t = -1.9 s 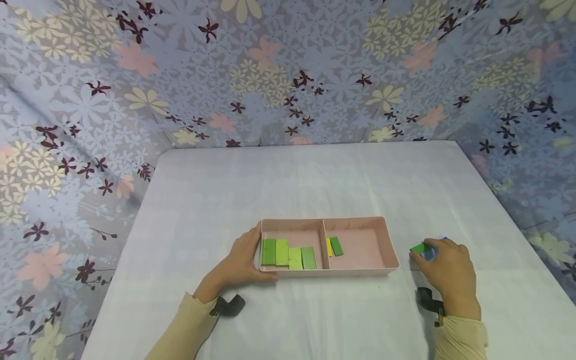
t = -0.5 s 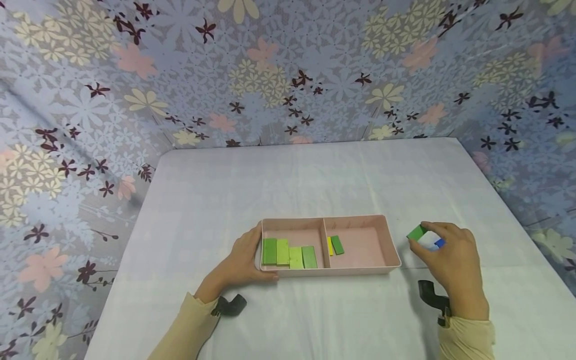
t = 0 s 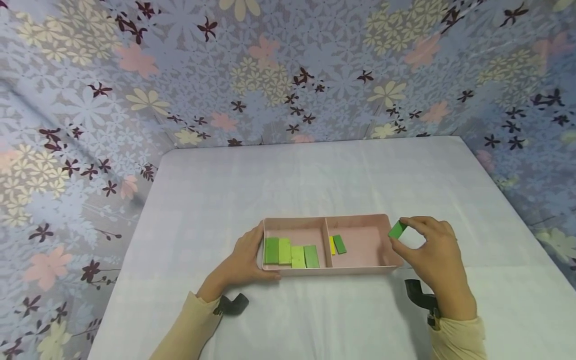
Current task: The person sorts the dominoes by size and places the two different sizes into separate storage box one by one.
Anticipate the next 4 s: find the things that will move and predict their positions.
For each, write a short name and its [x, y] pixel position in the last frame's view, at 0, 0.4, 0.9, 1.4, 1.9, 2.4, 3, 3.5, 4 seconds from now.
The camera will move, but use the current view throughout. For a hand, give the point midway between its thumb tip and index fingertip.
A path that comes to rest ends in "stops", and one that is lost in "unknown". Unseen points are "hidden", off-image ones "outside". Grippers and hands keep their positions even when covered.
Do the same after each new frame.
green domino: [397, 230] [376, 232] [361, 234] [353, 235] [349, 240] stops
right hand: [402, 232] [382, 232] [367, 232] [358, 235] [356, 239] [354, 242] [351, 242] [356, 236] [373, 230]

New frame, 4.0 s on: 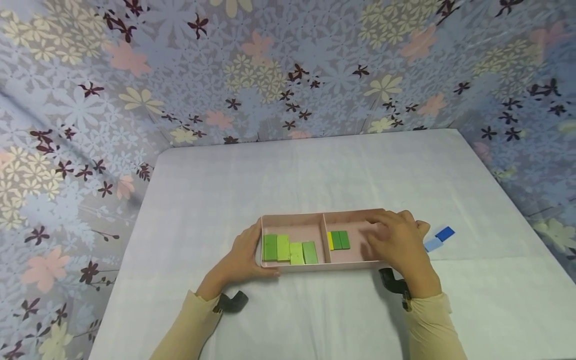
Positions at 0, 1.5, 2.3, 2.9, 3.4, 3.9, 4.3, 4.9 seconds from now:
light blue domino: [433, 244] [433, 244] [434, 242] [433, 244] [432, 244] [430, 244] [422, 236] [410, 227]
right hand: [370, 226] [431, 234] [438, 239] [436, 241] [434, 241] [432, 241] [426, 233] [416, 227]

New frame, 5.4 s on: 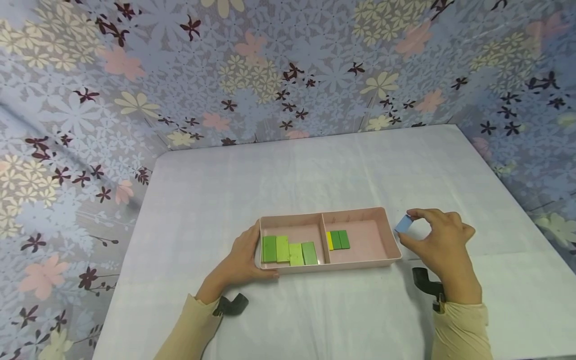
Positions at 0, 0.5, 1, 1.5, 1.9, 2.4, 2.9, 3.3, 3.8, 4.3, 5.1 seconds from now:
light blue domino: [403, 224] [400, 224] [398, 222] [385, 223] [374, 228] [362, 232] [356, 236] [352, 237] stops
right hand: [409, 224] [405, 224] [404, 222] [391, 222] [380, 227] [368, 233] [361, 238] [361, 246] [363, 245] [360, 244] [390, 215]

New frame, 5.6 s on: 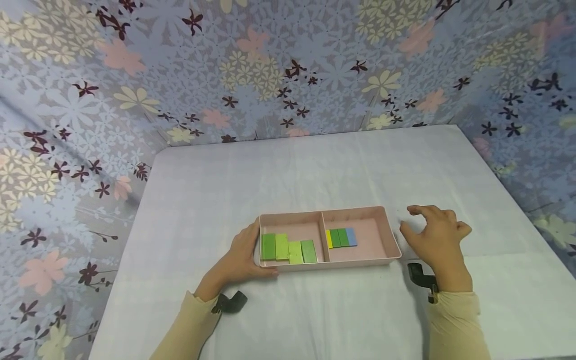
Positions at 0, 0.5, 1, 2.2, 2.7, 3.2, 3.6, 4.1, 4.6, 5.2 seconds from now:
dark blue domino: [444, 231] [444, 231] [444, 231] [444, 231] [432, 223] [421, 212] [412, 210] [398, 212] [382, 220] [368, 228]
right hand: [412, 216] [422, 225] [433, 226] [447, 230] [435, 221] [427, 211] [417, 210] [403, 212] [387, 221] [374, 230]

